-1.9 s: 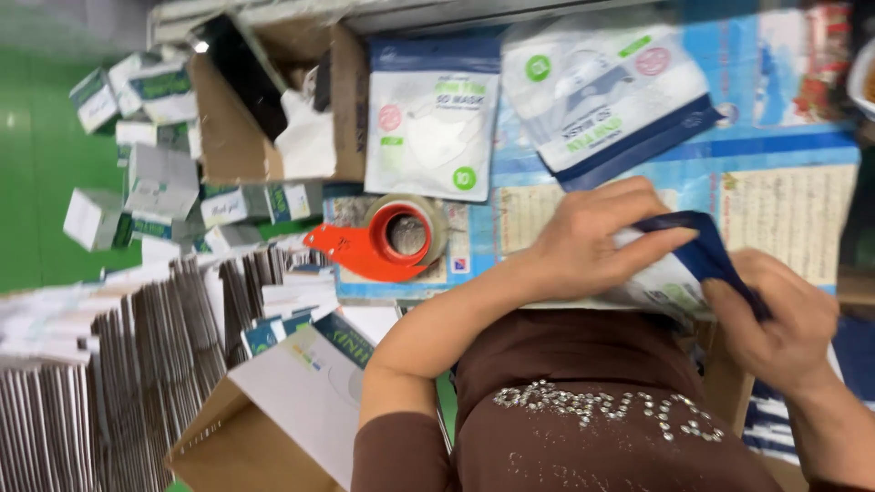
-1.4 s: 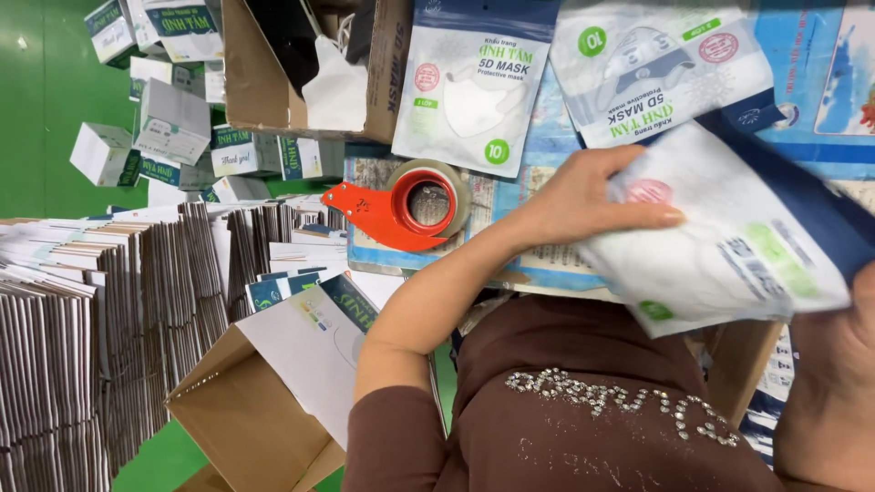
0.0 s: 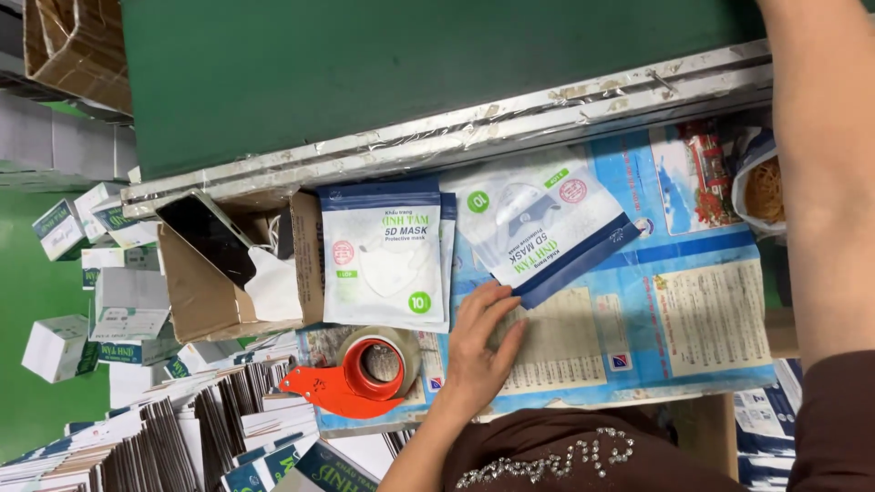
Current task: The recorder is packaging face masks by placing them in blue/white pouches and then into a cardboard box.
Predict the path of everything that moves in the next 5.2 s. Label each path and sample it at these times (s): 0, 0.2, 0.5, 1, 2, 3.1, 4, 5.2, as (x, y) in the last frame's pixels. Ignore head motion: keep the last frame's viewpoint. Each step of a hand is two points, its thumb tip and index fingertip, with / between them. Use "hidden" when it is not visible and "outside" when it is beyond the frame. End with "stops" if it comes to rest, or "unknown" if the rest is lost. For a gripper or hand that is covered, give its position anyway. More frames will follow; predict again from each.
blue and white mask pouch: (540, 221) (540, 221) (540, 221) (540, 221) (540, 221) (535, 251) (575, 261) (639, 438)
bundle of white face masks: hidden (632, 40) (578, 319) (651, 390) hidden (683, 292) (648, 305) hidden
left hand: (524, 327)/(516, 302) (518, 323)/(471, 270) (544, 341)/(539, 313) (513, 437)/(543, 338) (496, 375)/(568, 385) (552, 306)/(558, 289) (569, 296)/(569, 289) (638, 438)/(638, 415)

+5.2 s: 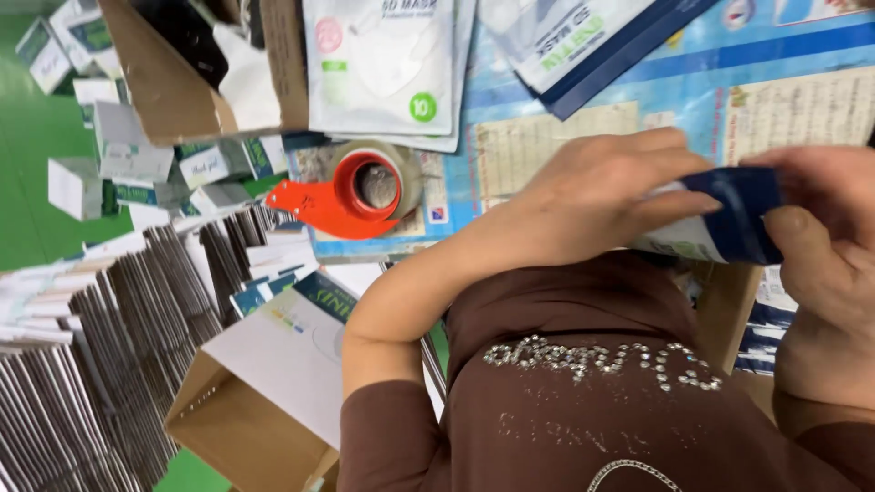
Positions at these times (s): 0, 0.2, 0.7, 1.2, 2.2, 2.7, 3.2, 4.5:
blue and white mask pouch: (711, 216) (721, 209) (701, 179) (692, 212) (384, 47) (372, 17) stops
left hand: (707, 219)/(716, 188) (709, 201)/(694, 189) (689, 166)/(661, 166) (688, 193)/(673, 179) (391, 45)/outside (538, 105)/(516, 71) (528, 102)/(515, 79) (589, 201)/(592, 159)
right hand: (781, 198)/(777, 157) (718, 200)/(722, 183) (701, 216)/(711, 205) (724, 232)/(728, 220) (637, 209)/(642, 186) unknown

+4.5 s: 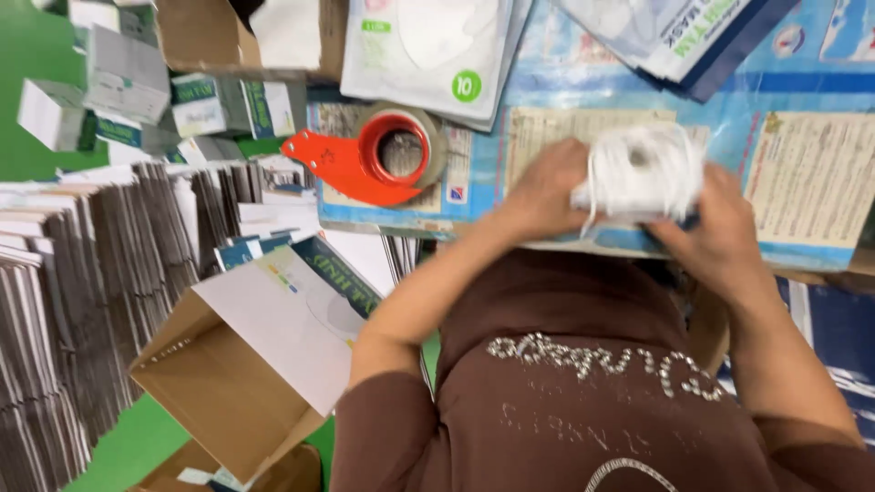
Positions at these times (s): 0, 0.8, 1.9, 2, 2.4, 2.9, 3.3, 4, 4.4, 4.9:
blue and white mask pouch: (677, 30) (677, 30) (671, 15) (672, 13) (728, 27) (738, 87) (726, 144) (770, 267) (734, 242) (544, 88)
bundle of white face masks: (640, 175) (874, 85) outside outside (821, 129) (745, 226) hidden hidden hidden hidden
left hand: (609, 214)/(618, 174) (743, 60)/(776, 19) (684, 83)/(695, 67) (690, 80)/(701, 65) (744, 66)/(738, 59) (770, 181)/(763, 142) (763, 213)/(761, 182) (795, 251)/(792, 235) (760, 203)/(753, 180) (531, 16)/outside
right hand: (650, 205)/(670, 153) (802, 101)/(800, 74) (800, 118)/(821, 90) (800, 126)/(818, 95) (729, 140)/(743, 110) (710, 176)/(742, 152) (751, 190)/(759, 172) (788, 260)/(797, 256) (744, 260)/(743, 237) (628, 100)/(631, 100)

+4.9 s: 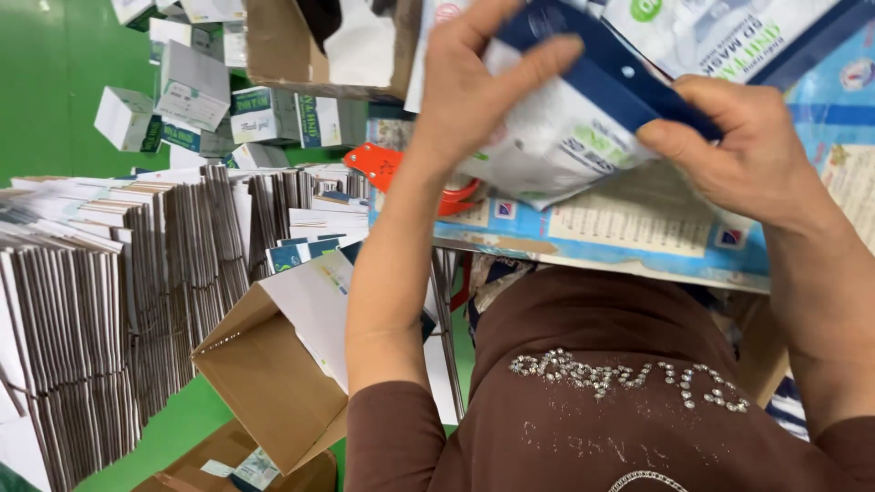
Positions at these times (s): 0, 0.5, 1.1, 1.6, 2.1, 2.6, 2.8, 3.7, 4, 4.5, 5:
blue and white mask pouch: (574, 109) (601, 148) (493, 45) (537, 52) hidden hidden hidden hidden hidden hidden hidden
stack of filled mask pouches: (486, 31) (486, 31) (494, 48) (539, 58) (711, 218) (642, 141) (635, 143) (233, 374) (288, 338) (277, 341) (257, 386)
white printed cardboard mask box: (287, 358) (287, 358) (287, 358) (287, 358) (287, 358) (287, 358) (287, 358) (287, 358) (287, 358) (323, 346) (296, 377)
left hand: (568, 44)/(565, 29) (603, 131)/(586, 118) outside outside (614, 231)/(601, 115) (566, 170)/(579, 139) (551, 178)/(578, 158) (203, 397)/(194, 377) (264, 367)/(259, 348) (303, 341)/(262, 329) (284, 371)/(223, 360)
right hand: (656, 122)/(659, 122) (622, 161)/(646, 159) outside (540, 63)/outside (838, 188)/(791, 161) (690, 335)/(786, 136) (637, 381)/(678, 257) (640, 127)/(634, 114) (606, 144)/(599, 131) (631, 153)/(625, 92) unknown

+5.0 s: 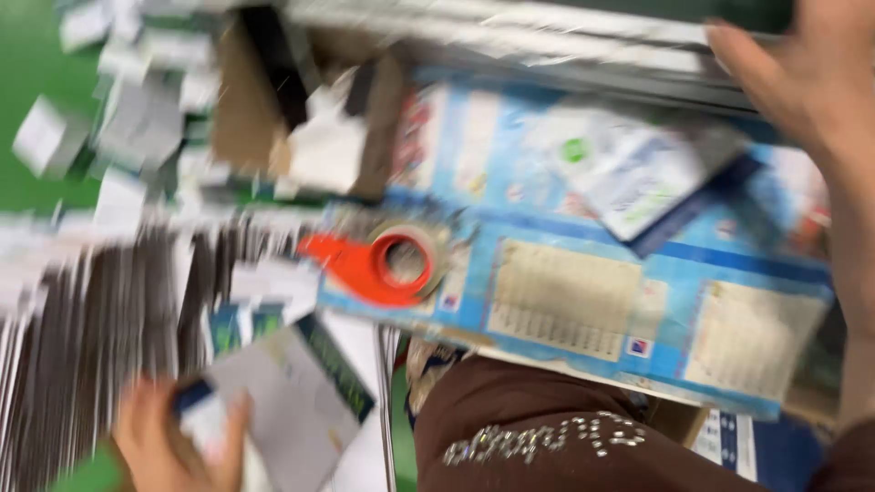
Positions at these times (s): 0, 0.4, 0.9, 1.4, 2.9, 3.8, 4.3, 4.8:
stack of filled mask pouches: (202, 417) (250, 442) (327, 369) hidden hidden hidden hidden hidden
white printed cardboard mask box: (267, 410) (210, 449) (292, 385) (330, 366) (376, 342) (359, 416) (394, 373) (375, 380)
red tape dispenser: (383, 262) (383, 262) (383, 262) (383, 262) (431, 301) (342, 389) (356, 387) (409, 388)
left hand: (233, 405)/(175, 382) (170, 411)/(153, 418) (283, 378)/(250, 365) (374, 405)/(326, 345) (331, 319)/(317, 335) (298, 370)/(314, 365) (327, 347)/(333, 347) (324, 372)/(319, 374)

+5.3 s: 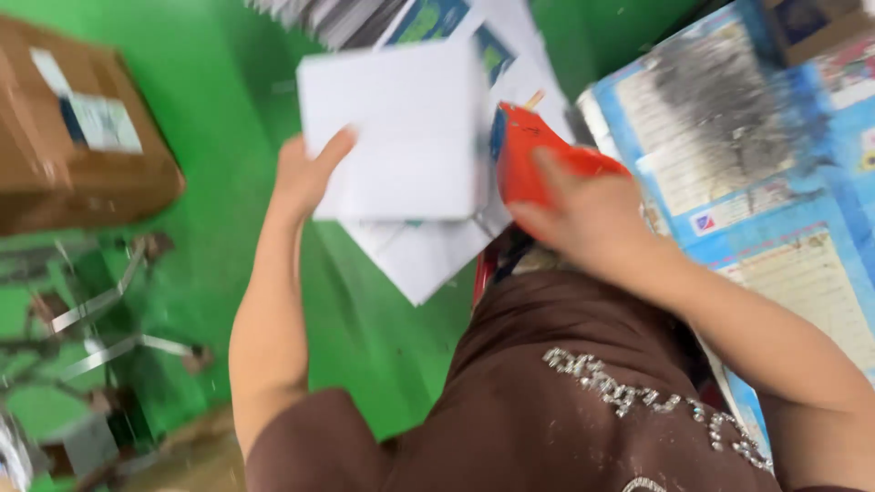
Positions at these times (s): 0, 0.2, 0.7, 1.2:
white printed cardboard mask box: (394, 134) (353, 95) outside hidden
red tape dispenser: (547, 171) (666, 63) (726, 93) (777, 146)
left hand: (349, 135)/(345, 128) (280, 121)/(305, 117) outside (529, 44)/(506, 50)
right hand: (521, 210)/(548, 153) (625, 134)/(669, 67) (668, 184)/(688, 97) (730, 230)/(754, 168)

